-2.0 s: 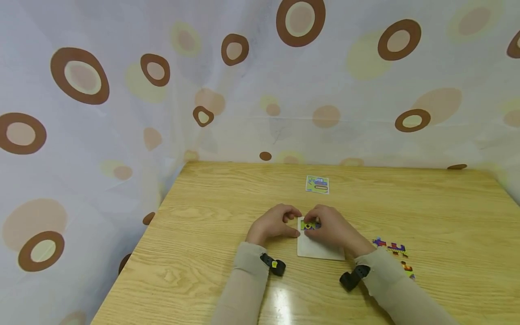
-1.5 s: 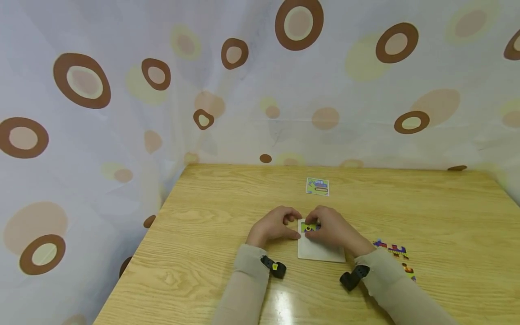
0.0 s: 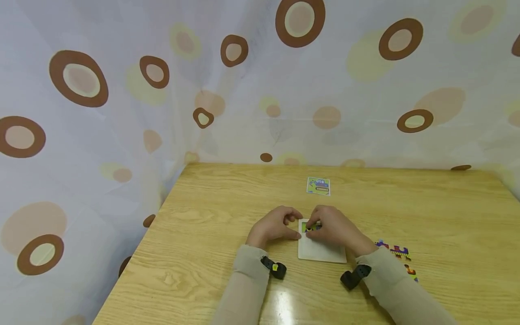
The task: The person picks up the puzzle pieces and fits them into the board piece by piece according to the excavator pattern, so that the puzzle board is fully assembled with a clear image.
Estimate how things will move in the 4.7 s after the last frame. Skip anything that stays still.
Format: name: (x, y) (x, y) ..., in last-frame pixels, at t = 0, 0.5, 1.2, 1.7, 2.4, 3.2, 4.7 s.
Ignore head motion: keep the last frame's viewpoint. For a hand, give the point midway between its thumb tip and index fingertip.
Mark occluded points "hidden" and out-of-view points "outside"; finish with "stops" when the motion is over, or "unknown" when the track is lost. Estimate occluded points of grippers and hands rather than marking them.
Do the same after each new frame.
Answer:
green puzzle piece with orange bucket top: hidden hidden hidden (361, 245) (361, 245) (363, 243) (322, 235)
right hand: (310, 229) (311, 228) (319, 222) (338, 217) (359, 229) (360, 239) (325, 232)

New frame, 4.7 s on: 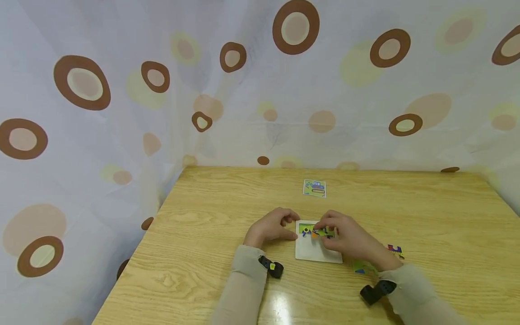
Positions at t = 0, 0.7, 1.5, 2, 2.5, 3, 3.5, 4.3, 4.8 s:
green puzzle piece with orange bucket top: (318, 235) (308, 239) stops
right hand: (321, 232) (309, 236) (308, 237) (309, 238) (309, 239) (308, 240) (310, 236) (328, 229) (343, 229)

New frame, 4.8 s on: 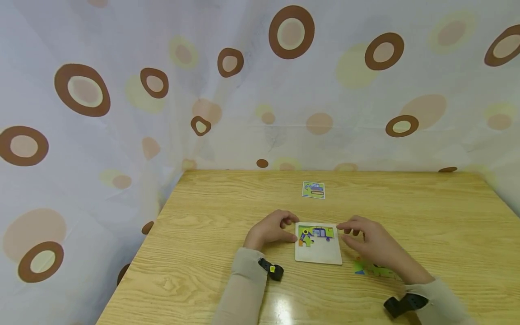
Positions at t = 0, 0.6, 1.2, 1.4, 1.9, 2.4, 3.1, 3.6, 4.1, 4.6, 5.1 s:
purple and red center puzzle piece: (375, 247) (375, 247) (375, 247) (375, 247) (376, 248) (375, 248) (364, 239) (348, 237) (334, 239) (319, 243) (317, 243)
right hand: (341, 230) (361, 231) (369, 238) (372, 240) (374, 243) (373, 244) (365, 239) (350, 236) (337, 238) (323, 241) (320, 240)

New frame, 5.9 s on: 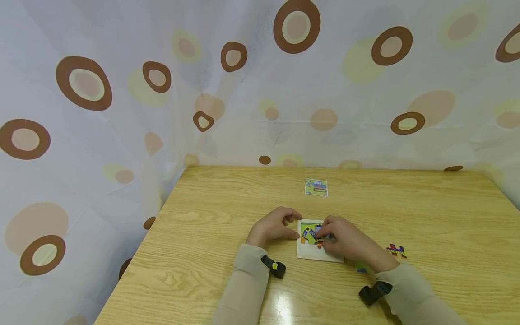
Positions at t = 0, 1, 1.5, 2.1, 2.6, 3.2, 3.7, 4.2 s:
right hand: (323, 237) (322, 238) (325, 236) (341, 234) (358, 232) (381, 234) (396, 243) (396, 248)

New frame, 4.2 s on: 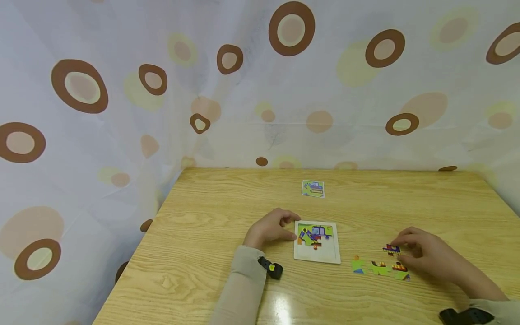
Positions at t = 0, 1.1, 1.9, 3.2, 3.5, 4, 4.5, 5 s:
puzzle piece with excavator rear and track: (392, 249) (375, 241) (342, 243) (326, 239) stops
right hand: (392, 247) (375, 238) (344, 242) (328, 239) (327, 239) (328, 239) (338, 233) (346, 239)

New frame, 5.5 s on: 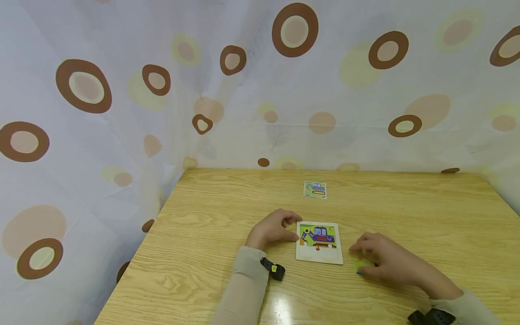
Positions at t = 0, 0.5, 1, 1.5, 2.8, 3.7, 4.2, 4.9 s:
green puzzle piece with blue corner: (360, 266) (360, 266) (360, 267) (360, 266) (336, 251) (309, 249) stops
right hand: (352, 257) (356, 264) (357, 263) (357, 262) (338, 246) (311, 247) stops

